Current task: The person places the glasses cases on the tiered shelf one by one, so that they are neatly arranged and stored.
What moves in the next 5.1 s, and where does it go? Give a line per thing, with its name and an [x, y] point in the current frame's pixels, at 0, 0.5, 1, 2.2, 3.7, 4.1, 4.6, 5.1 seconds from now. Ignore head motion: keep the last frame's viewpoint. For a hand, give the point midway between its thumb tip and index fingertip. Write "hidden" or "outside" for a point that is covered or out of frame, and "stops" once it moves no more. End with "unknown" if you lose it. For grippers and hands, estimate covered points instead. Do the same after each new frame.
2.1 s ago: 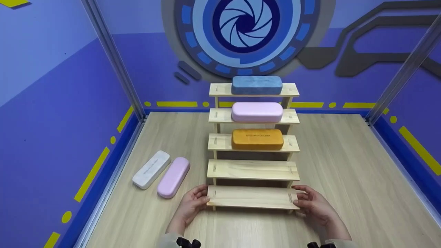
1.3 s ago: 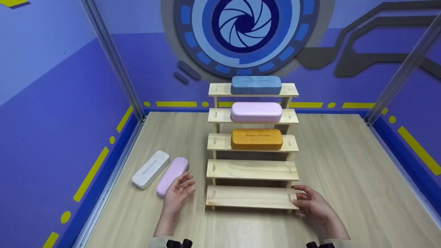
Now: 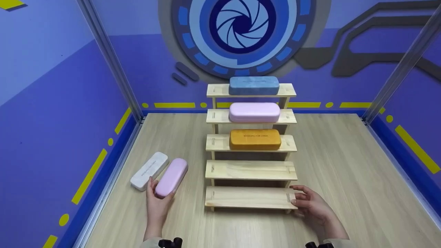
pink glasses case: [172, 177] [172, 176] [171, 178] [170, 163] [241, 164] [254, 166] stops
left hand: [165, 186] [169, 188] [168, 189] [165, 175] [230, 168] [243, 169] stops

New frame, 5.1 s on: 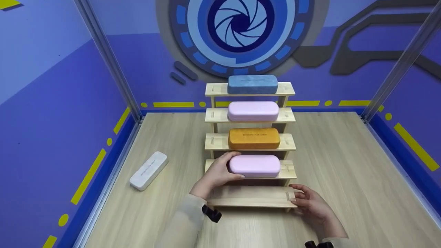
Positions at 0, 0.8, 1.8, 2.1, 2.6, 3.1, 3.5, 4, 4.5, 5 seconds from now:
left hand: [245, 167] [244, 167] [230, 167] [221, 166] [200, 165] [169, 163] [149, 165] [141, 173] [143, 180] [144, 181]

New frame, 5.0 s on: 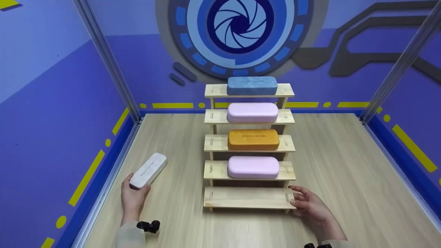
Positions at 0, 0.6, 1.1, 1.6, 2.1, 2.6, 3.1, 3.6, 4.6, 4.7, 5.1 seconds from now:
white glasses case: [148, 171] [151, 173] [153, 165] [158, 161] [170, 157] [195, 161] [221, 169] [247, 183] [256, 194] stops
left hand: [143, 182] [145, 182] [147, 176] [150, 172] [160, 170] [181, 172] [206, 177] [230, 187] [245, 196] stops

